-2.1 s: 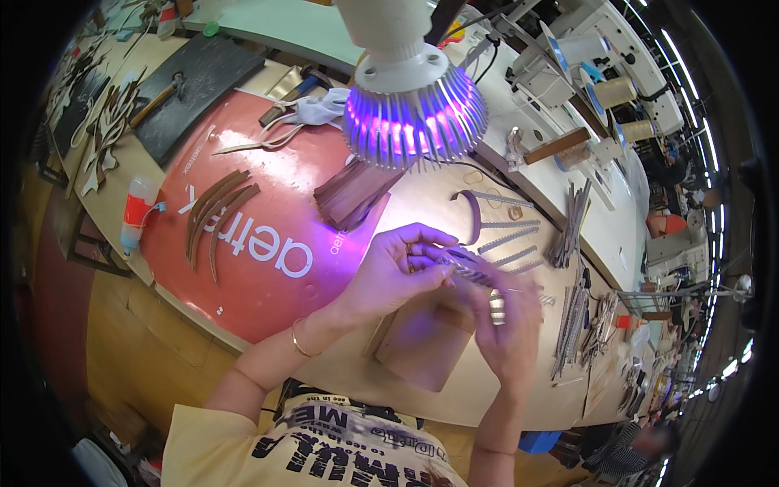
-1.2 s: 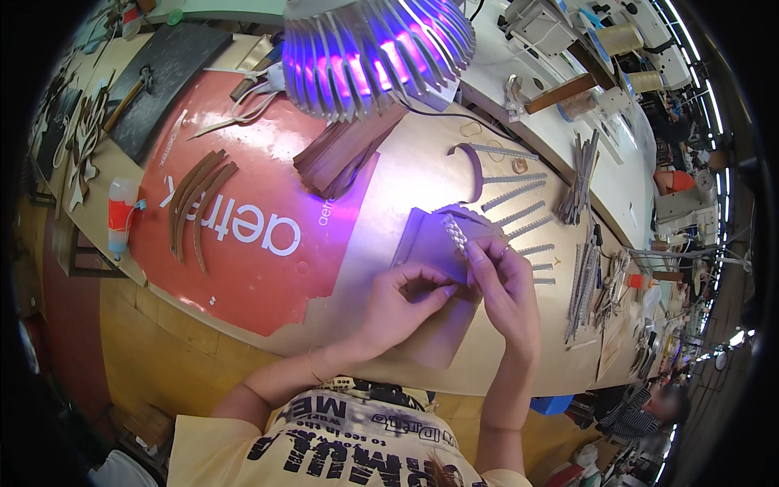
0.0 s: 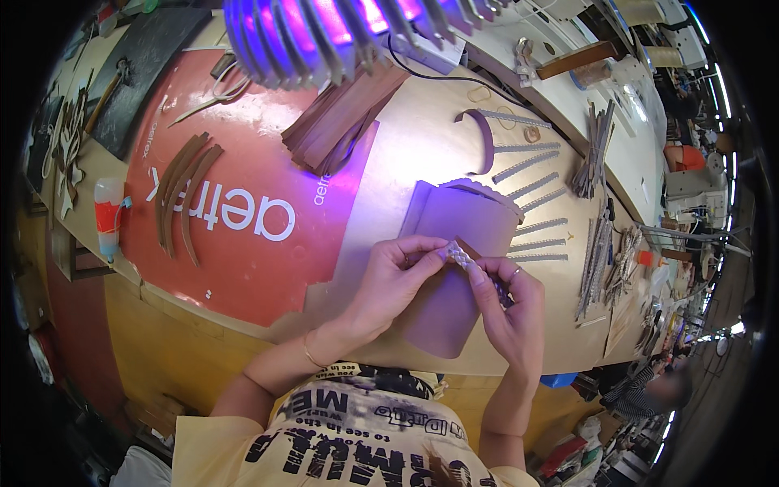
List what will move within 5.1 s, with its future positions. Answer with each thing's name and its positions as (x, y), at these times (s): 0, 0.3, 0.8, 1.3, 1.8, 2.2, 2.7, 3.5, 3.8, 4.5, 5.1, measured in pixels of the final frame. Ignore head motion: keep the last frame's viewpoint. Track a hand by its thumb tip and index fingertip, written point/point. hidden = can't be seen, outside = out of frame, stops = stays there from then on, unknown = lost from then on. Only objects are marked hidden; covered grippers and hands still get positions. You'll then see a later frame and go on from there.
silver braided strip: (484, 275) (478, 271) (474, 263) (478, 253) (468, 281) (465, 253) (446, 206) (443, 204) (441, 206) (432, 207) (502, 254)
brown leather strip: (467, 250) (464, 249) (459, 242) (449, 236) (426, 226) (429, 206) (433, 197) (431, 199) (432, 199) (427, 203) (498, 251)
left hand: (443, 253)/(454, 246) (440, 254)/(451, 247) (435, 248)/(447, 243) (420, 244)/(430, 236) (395, 223)/(401, 218) (393, 209)/(400, 199) (398, 197)/(410, 188) (396, 197)/(407, 187) (392, 198)/(406, 189) (383, 193)/(392, 202) (514, 285)/(516, 278)
right hand: (473, 270)/(472, 271) (466, 263)/(464, 264) (465, 255)/(463, 261) (477, 249)/(472, 253) (475, 266)/(460, 266) (456, 244)/(454, 247) (423, 201)/(422, 204) (427, 198)/(424, 208) (424, 199)/(422, 203) (429, 199)/(439, 199) (526, 277)/(526, 257)

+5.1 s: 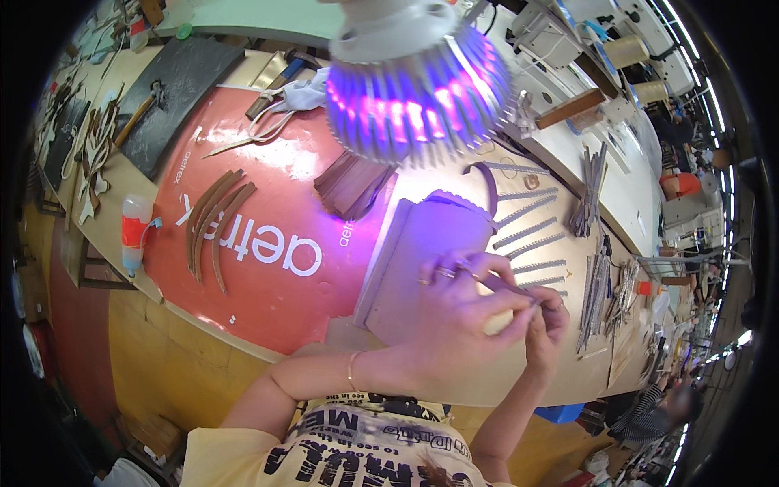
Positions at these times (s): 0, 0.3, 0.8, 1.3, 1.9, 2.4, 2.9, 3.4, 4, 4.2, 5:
silver braided strip: (505, 289) (539, 338) (463, 281) (454, 279) (451, 285) (449, 281) (454, 283) (456, 289) (451, 286) (451, 285) (455, 279)
brown leather strip: (502, 287) (537, 338) (459, 275) (450, 274) (448, 277) (447, 276) (453, 277) (454, 281) (449, 278) (450, 277) (451, 270)
left hand: (515, 313)/(517, 306) (550, 352)/(550, 348) (392, 266)/(389, 259) (420, 264)/(422, 265) (422, 263)/(422, 269) (416, 261)/(417, 266) (423, 298)/(431, 267) (419, 304)/(428, 267) (411, 323)/(451, 293) (409, 324)/(454, 292) (433, 325)/(456, 286)
right hand: (526, 309)/(526, 292) (553, 344)/(553, 341) (465, 279)/(465, 282) (459, 274)/(462, 282) (457, 283)/(463, 289) (456, 280)/(472, 276) (452, 279)/(473, 274) (468, 292)/(473, 301) (470, 284)/(470, 300) (473, 283)/(471, 297) (472, 274)/(482, 280)

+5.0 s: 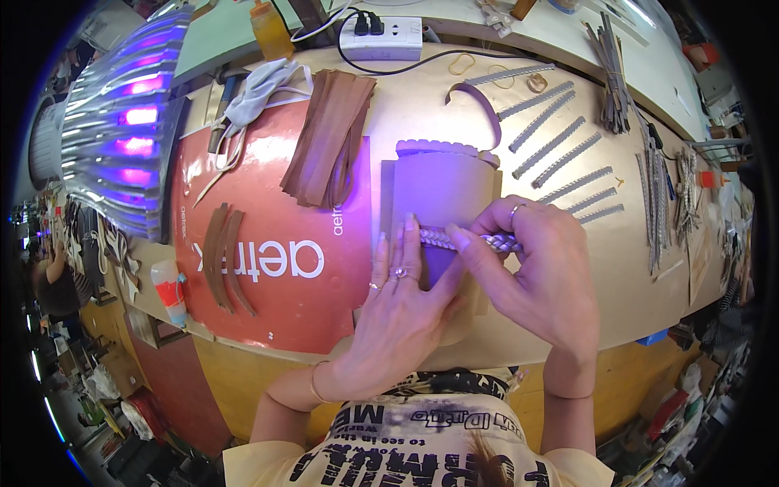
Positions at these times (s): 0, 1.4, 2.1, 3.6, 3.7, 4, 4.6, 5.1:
brown leather strip: (448, 231) (452, 236) (448, 239) (448, 244) (451, 244) (454, 239) (448, 244) (440, 254)
left hand: (452, 297)/(466, 245) (462, 320)/(461, 255) (455, 315)/(422, 235) (449, 322)/(413, 241) unknown
right hand: (463, 236)/(484, 237) (472, 242)/(485, 257) (473, 238)/(486, 251) (448, 246)/(485, 260) (468, 247)/(496, 259) (491, 251)/(499, 259) (482, 249)/(486, 257) (474, 250)/(480, 262)

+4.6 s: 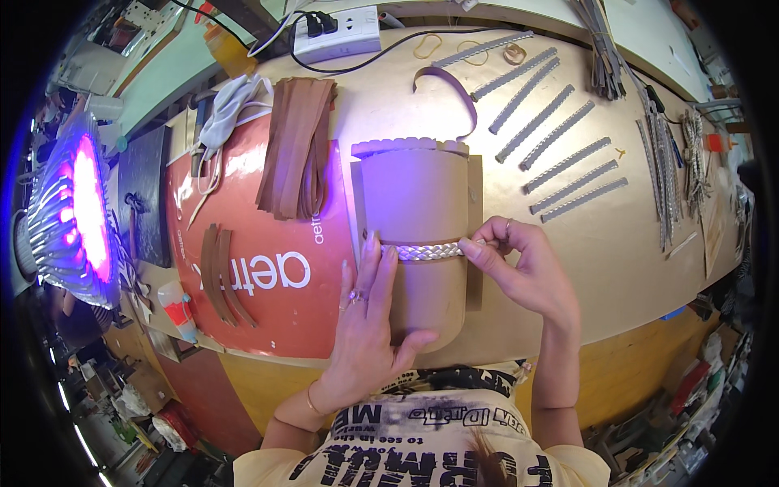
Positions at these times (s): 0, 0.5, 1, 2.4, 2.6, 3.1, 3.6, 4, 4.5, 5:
silver braided strip: (426, 252) (416, 249) (410, 250) (410, 243) (406, 242) (307, 275) (260, 243) (265, 244) (424, 249) (414, 249)
brown leather strip: (426, 245) (416, 257) (409, 244) (410, 247) (407, 247) (308, 271) (260, 243) (266, 245) (425, 254) (417, 253)
left hand: (436, 331)/(386, 249) (426, 326)/(370, 245) (449, 333)/(425, 259) (459, 325)/(413, 248) (454, 320)/(406, 248) (274, 300)/(317, 265) (266, 264)/(258, 251) (271, 266)/(267, 252) (416, 299)/(411, 243) (416, 314)/(381, 246)
right hand: (462, 246)/(471, 253) (453, 249)/(463, 260) (445, 246)/(465, 253) (466, 230)/(465, 229) (455, 231)/(456, 233) (412, 292)/(424, 296) (432, 298)/(444, 294) (495, 253)/(505, 258) (426, 314)/(448, 256) (397, 320)/(423, 236)

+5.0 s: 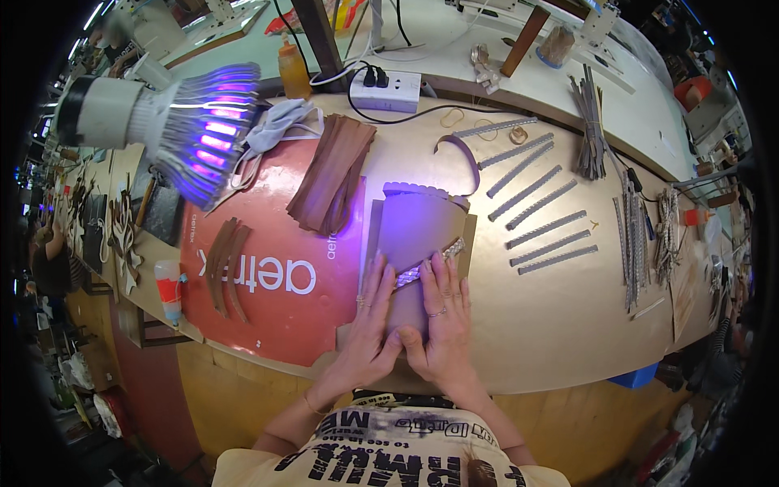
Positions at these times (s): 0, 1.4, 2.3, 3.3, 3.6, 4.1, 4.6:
silver braided strip: (416, 272) (412, 279) (417, 253) (423, 265) (423, 257) (430, 260) (278, 270)
brown leather strip: (417, 275) (412, 283) (415, 256) (423, 270) (423, 263) (431, 263) (279, 271)
left hand: (408, 327)/(389, 266) (405, 348)/(385, 262) (408, 291)/(385, 216) (424, 329)/(390, 258) (401, 297)/(377, 240) (432, 271)/(428, 247) (280, 275)/(271, 264)
right hand: (392, 326)/(425, 263) (418, 309)/(431, 254) (416, 316)/(458, 267) (427, 304)/(458, 271) (461, 289)/(480, 260) (540, 291)/(534, 267) (514, 286)/(503, 270)

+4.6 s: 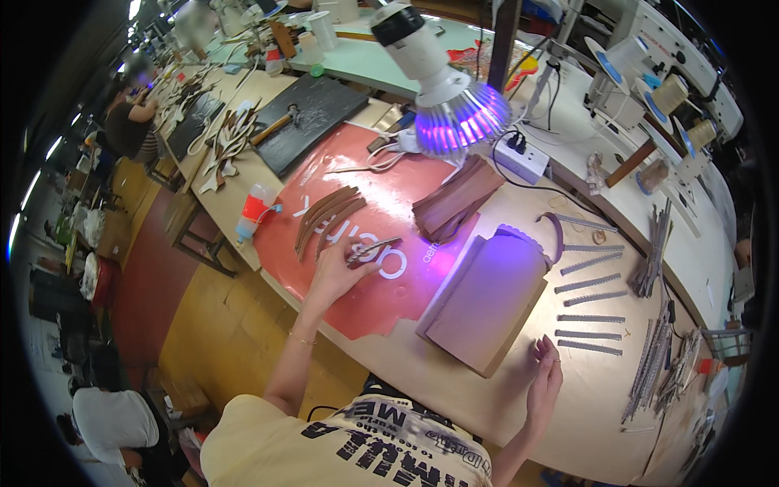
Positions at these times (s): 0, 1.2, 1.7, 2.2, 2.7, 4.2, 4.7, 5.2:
brown leather strip: hidden (457, 198) (477, 246) (504, 322) (500, 306) (492, 298) stops
silver braided strip: (589, 347) (589, 347) (589, 347) (589, 347) (589, 347) (561, 336) (522, 279) (491, 237)
left hand: (369, 254)/(365, 242) (487, 184)/(487, 180) (395, 304)/(393, 296) (494, 301)/(490, 298) (468, 277)/(474, 277) (468, 274)/(473, 274) (477, 282)/(485, 282) (478, 286)/(487, 287)
right hand: (551, 350)/(545, 337) (539, 364)/(550, 355) (512, 359)/(538, 325) (515, 358)/(512, 339) (537, 332)/(534, 330) (557, 349)/(552, 336) (525, 296)/(516, 285) (504, 240)/(486, 245)

